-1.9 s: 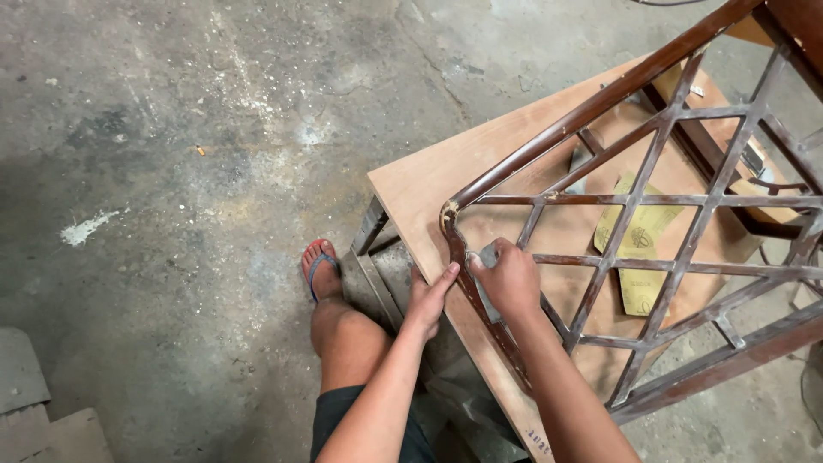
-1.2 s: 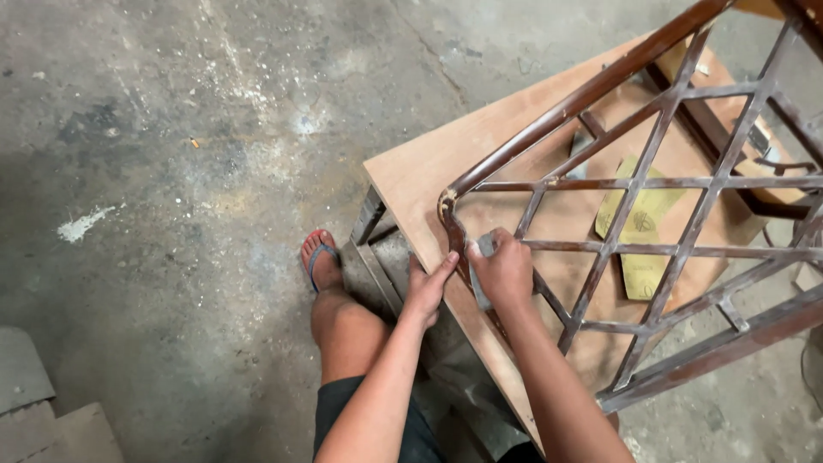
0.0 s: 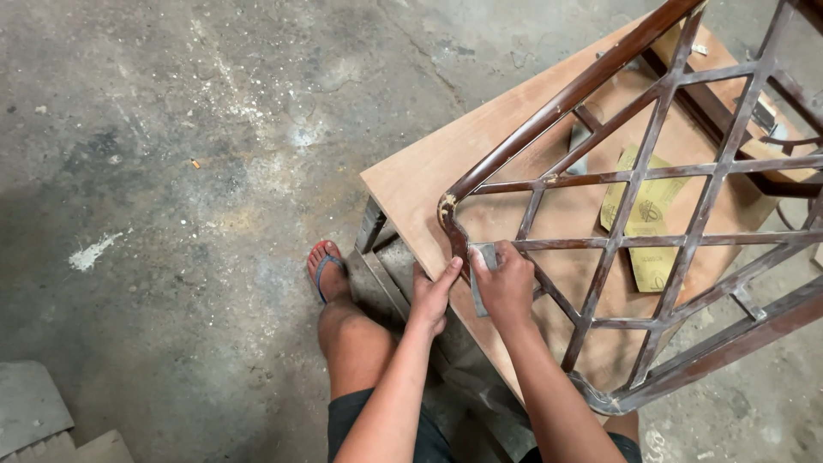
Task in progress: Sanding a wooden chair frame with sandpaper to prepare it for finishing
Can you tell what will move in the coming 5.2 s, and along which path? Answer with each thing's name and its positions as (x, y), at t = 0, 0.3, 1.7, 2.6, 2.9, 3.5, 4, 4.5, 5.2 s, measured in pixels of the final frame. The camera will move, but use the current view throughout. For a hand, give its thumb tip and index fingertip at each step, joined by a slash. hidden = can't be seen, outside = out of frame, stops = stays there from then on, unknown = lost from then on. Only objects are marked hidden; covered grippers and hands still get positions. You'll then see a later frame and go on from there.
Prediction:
folded gray sandpaper: (482, 271) (482, 270) (484, 271) (481, 264) (481, 269) (498, 259) (493, 255) stops
right hand: (472, 249)/(488, 258) (474, 249)/(487, 257) (474, 258)/(496, 264) (472, 248)/(493, 254) (473, 253)/(493, 260) (500, 277)/(508, 261) (479, 272)/(480, 256) (484, 271)/(481, 259) (484, 271)/(481, 264)

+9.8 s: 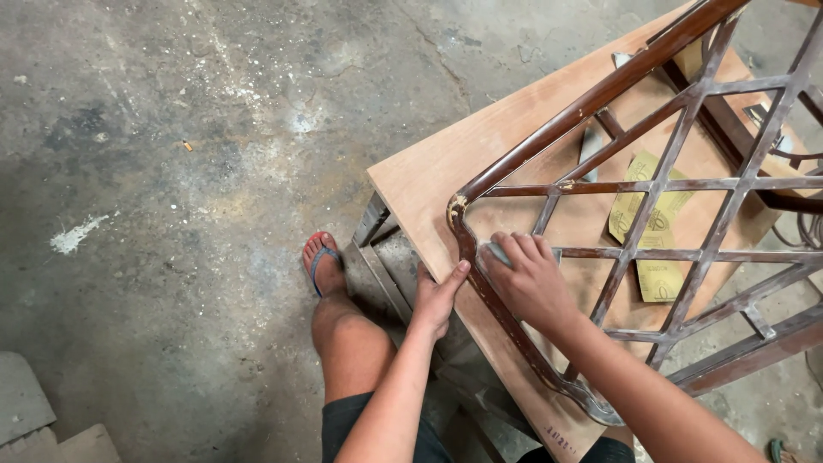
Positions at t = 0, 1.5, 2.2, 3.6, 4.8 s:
folded gray sandpaper: (498, 255) (498, 273) (494, 276) (500, 256) (494, 256)
left hand: (468, 257)/(445, 261) (469, 254)/(446, 259) (474, 253)/(428, 257) (465, 259)/(442, 262) (467, 254)/(444, 260)

